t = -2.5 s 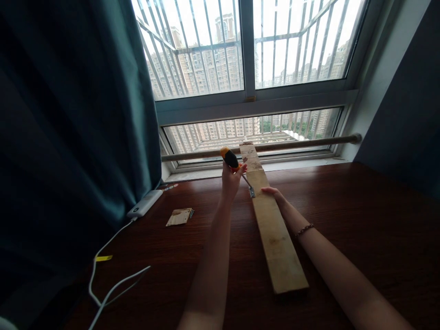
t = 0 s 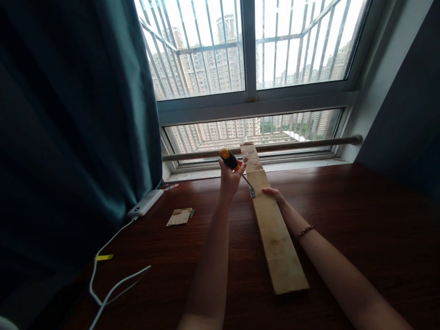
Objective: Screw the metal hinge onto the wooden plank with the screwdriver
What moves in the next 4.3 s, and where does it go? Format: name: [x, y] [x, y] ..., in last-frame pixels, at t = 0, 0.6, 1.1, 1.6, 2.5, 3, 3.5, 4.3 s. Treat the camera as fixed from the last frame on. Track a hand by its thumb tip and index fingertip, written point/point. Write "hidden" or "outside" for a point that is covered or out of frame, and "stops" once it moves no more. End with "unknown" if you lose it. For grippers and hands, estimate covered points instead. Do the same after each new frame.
yellow and black screwdriver: [235, 166] [236, 163] [237, 164] [230, 161] [233, 170] [237, 172] [236, 171] [241, 174]
left hand: [245, 165]/[234, 160] [243, 165]/[236, 157] [246, 167]/[235, 155] [238, 163]/[228, 158] [242, 172]/[232, 167] [245, 175]/[236, 169] [244, 174]/[235, 168] [255, 176]/[243, 168]

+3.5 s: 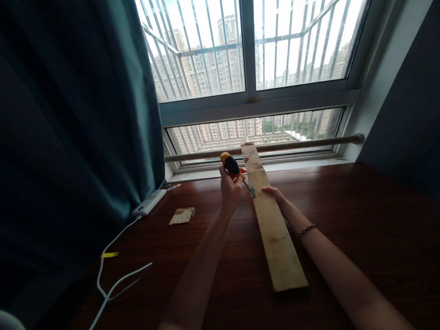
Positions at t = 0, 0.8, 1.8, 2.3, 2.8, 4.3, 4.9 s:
yellow and black screwdriver: [236, 171] [241, 174] [238, 169] [240, 170] [240, 173] [225, 169] [242, 198]
left hand: [243, 174]/[235, 168] [254, 176]/[242, 168] [246, 175]/[237, 165] [248, 176]/[239, 166] [253, 178]/[237, 163] [228, 164]/[215, 158] [252, 189]/[249, 190]

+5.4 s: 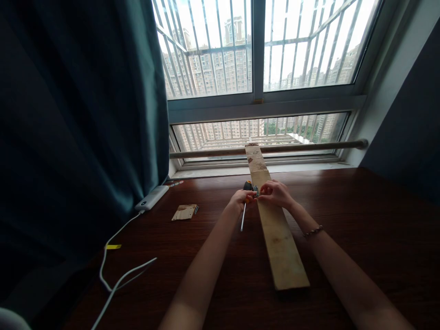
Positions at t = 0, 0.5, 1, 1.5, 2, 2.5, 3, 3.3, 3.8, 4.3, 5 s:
yellow and black screwdriver: [245, 198] [247, 198] [246, 198] [246, 197] [246, 197] [247, 197] [247, 197] [244, 197] [230, 193] [173, 196] [178, 201]
small metal hinge: [256, 192] [256, 191] [255, 191] hidden hidden hidden [256, 191] [255, 189] [238, 182] [185, 204] [185, 210]
small dark screws: hidden hidden [259, 184] hidden hidden hidden hidden [262, 182] [265, 182] [233, 196] [199, 208]
left hand: [256, 193]/[251, 191] [258, 192]/[253, 190] [257, 193]/[252, 189] [256, 192]/[251, 190] [256, 192]/[251, 190] [257, 192]/[252, 190] [257, 192]/[252, 190] [257, 190]/[248, 190] [243, 184]/[236, 185] [185, 204]/[179, 200] [186, 212]/[180, 207]
right hand: [259, 197]/[262, 193] [256, 196]/[258, 195] [259, 183]/[262, 183] [256, 188]/[256, 186] [255, 187]/[256, 186] [256, 186]/[257, 186] [256, 185]/[257, 184] [261, 180]/[262, 180] [264, 180]/[265, 179] [233, 196]/[236, 193] [200, 208]/[200, 208]

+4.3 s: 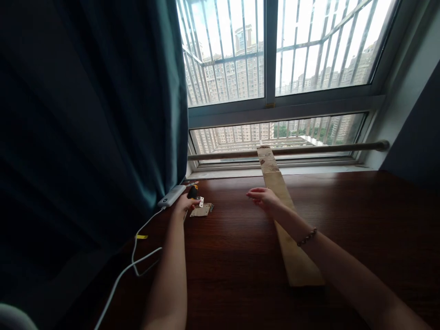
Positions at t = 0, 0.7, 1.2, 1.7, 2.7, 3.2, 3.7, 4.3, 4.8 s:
yellow and black screwdriver: [192, 193] [195, 199] [195, 195] [194, 191] [233, 207] [226, 221] stops
small dark screws: [247, 194] [214, 206] [215, 208] [213, 210] hidden hidden hidden hidden hidden
right hand: [248, 194]/[249, 192] [215, 206]/[215, 207] [219, 204]/[216, 203] [216, 209]/[214, 205] [275, 202]/[270, 195] [320, 230]/[314, 225] [315, 239]/[308, 232] [310, 243]/[303, 235] [312, 245]/[301, 241]

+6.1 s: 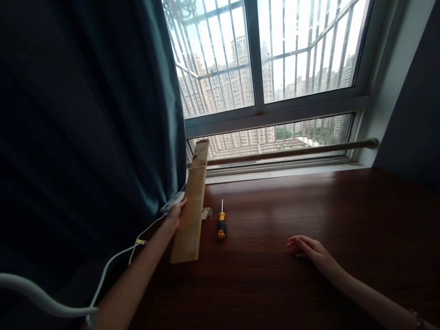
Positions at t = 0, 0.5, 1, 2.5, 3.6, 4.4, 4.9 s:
long wooden plank: [194, 200] [182, 207] [183, 206] [183, 212] stops
left hand: [190, 200]/[194, 202] [179, 206]/[181, 207] [181, 201]/[170, 199] unknown
right hand: [297, 239]/[290, 243] [296, 239]/[290, 242] [294, 242]/[290, 241] [276, 324]/[255, 294] [276, 326]/[257, 282] [273, 321]/[256, 283] [274, 319]/[258, 282]

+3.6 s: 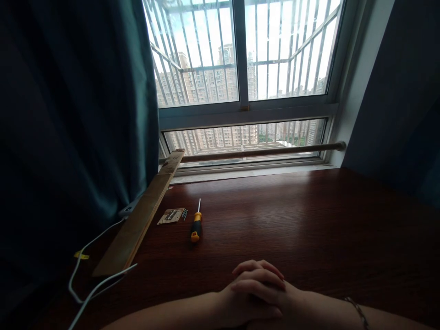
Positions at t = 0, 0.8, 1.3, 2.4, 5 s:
left hand: [280, 321]/[287, 288] [279, 319]/[286, 286] [279, 317]/[286, 284] [279, 315]/[285, 285] [256, 281]/[251, 238]
right hand: outside/[234, 290] outside/[232, 291] outside/[235, 289] outside/[234, 289] [265, 304]/[266, 257]

